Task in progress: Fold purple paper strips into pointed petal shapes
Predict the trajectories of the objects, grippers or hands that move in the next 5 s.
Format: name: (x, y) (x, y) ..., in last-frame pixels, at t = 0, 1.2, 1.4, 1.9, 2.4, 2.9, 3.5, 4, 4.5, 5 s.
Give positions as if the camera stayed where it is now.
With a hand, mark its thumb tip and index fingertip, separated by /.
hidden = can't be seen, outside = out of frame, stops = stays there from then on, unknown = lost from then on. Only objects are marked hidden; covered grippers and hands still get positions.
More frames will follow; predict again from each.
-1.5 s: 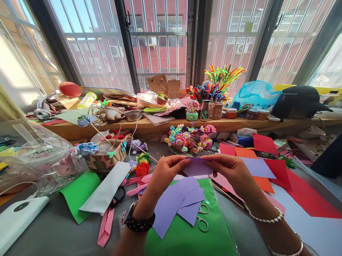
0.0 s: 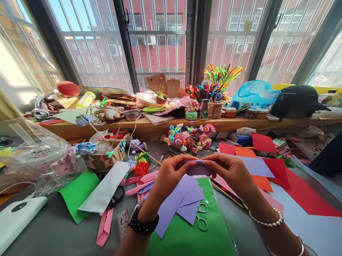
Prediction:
purple paper piece folded into a pointed petal: (199, 169) (198, 170) (198, 172) (197, 171) (198, 168) (196, 166) (195, 179) (196, 158) (192, 157) (194, 161)
left hand: (195, 163)/(199, 161) (195, 161)/(195, 167) (196, 165)/(196, 169) (193, 163)/(193, 166) (190, 159)/(192, 167) (187, 159)/(191, 161) (194, 175)/(199, 174) (197, 161)/(188, 152) (196, 160)/(187, 153) (198, 163)/(193, 160)
right hand: (205, 162)/(201, 164) (202, 162)/(201, 167) (201, 163)/(199, 169) (204, 160)/(204, 167) (208, 156)/(210, 169) (208, 156)/(208, 166) (201, 166)/(199, 171) (199, 164)/(198, 163) (202, 163)/(200, 164) (205, 164)/(203, 160)

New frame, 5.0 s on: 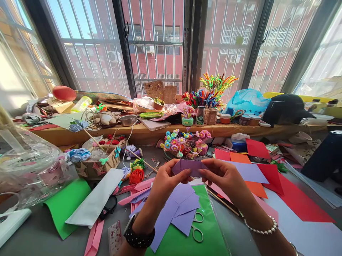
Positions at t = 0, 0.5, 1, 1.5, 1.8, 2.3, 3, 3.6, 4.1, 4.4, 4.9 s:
purple paper piece folded into a pointed petal: (190, 168) (192, 170) (192, 171) (194, 171) (192, 171) (192, 171) (193, 170) (193, 172) (193, 171) (193, 170) (194, 174)
right hand: (200, 171)/(199, 167) (202, 169)/(196, 167) (199, 171)/(195, 169) (199, 169)/(197, 168) (198, 169)/(196, 168) (199, 169)/(196, 167) (201, 164)/(199, 169) (202, 165)/(201, 169) (204, 169)/(200, 168) (204, 166)/(201, 168) (199, 168)/(196, 170)

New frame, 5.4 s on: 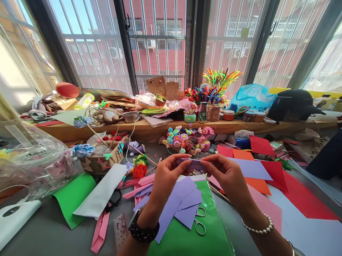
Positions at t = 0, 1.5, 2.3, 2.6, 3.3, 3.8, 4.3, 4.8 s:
purple paper piece folded into a pointed petal: (194, 164) (197, 178) (192, 172) (193, 172) (191, 172) (188, 168) (184, 164) (191, 169)
left hand: (192, 162)/(190, 156) (201, 172)/(190, 154) (195, 165)/(183, 152) (196, 166)/(183, 151) (194, 164)/(181, 150) (189, 160)/(177, 150) (182, 156)/(170, 146) (193, 163)/(180, 149)
right hand: (203, 162)/(203, 163) (199, 165)/(202, 172) (198, 165)/(199, 172) (197, 170)/(199, 177) (193, 173)/(194, 182) (192, 170)/(192, 180) (193, 169)/(194, 178) (191, 172)/(193, 182)

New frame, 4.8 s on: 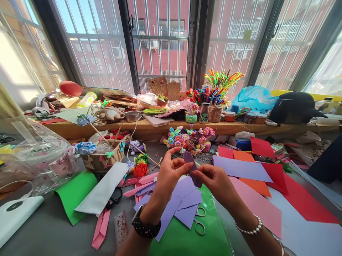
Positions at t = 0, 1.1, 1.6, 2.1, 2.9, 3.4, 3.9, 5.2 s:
purple paper piece folded into a pointed petal: (192, 169) (195, 175) (195, 177) (196, 174) (199, 174) (200, 168) (198, 169) (195, 167)
left hand: (194, 163)/(182, 149) (191, 176)/(194, 170) (192, 177)/(196, 179) (190, 175)/(194, 177) (200, 172)/(200, 174) (193, 168)/(193, 170) (195, 169)/(195, 167) (193, 165)/(192, 164)
right hand: (192, 171)/(193, 181) (199, 176)/(199, 179) (197, 178)/(197, 181) (202, 173)/(200, 169) (202, 170)/(202, 173) (209, 164)/(208, 166) (202, 168)/(200, 168) (200, 169)/(196, 164)

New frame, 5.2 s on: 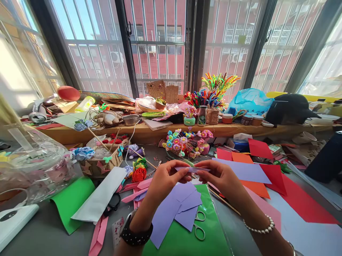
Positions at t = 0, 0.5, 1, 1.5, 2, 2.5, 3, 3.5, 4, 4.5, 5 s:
purple paper piece folded into a pointed petal: (193, 170) (195, 166) (196, 167) (198, 167) (200, 167) (201, 167) (201, 166) (200, 164) (186, 167) (187, 170) (188, 167)
left hand: (191, 168)/(190, 167) (188, 169)/(188, 162) (189, 173)/(189, 173) (188, 171)/(188, 173) (194, 170)/(192, 162) (192, 169)/(189, 162) (191, 168)/(192, 164) (191, 169)/(189, 158) (188, 163)/(189, 162) (181, 158)/(183, 159) (192, 164)/(194, 165)
right hand: (198, 172)/(194, 168) (202, 173)/(198, 166) (208, 178)/(205, 174) (211, 174)/(212, 176) (211, 170)/(212, 166) (209, 172)/(208, 165) (211, 170)/(209, 168) (213, 167)/(210, 168) (196, 178)/(196, 182) (192, 179)/(195, 184) (192, 175)/(196, 181)

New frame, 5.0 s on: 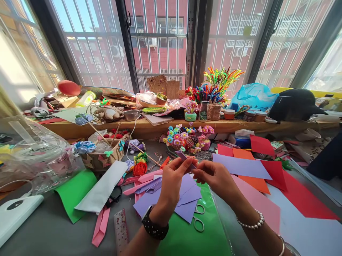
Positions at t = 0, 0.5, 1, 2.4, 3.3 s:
purple paper piece folded into a pointed petal: (188, 162) (202, 182) (200, 177) (210, 135) (186, 182)
narrow folded purple paper strip: (149, 186) (149, 186) (149, 186) (162, 181) (178, 182)
left hand: (192, 159)/(194, 160) (208, 174)/(200, 162) (205, 175)/(208, 175) (160, 186)/(161, 182) (171, 179)/(178, 179)
right hand: (192, 170)/(196, 176) (203, 165)/(201, 168) (199, 166)/(202, 171) (216, 161)/(213, 159) (191, 193)/(189, 183)

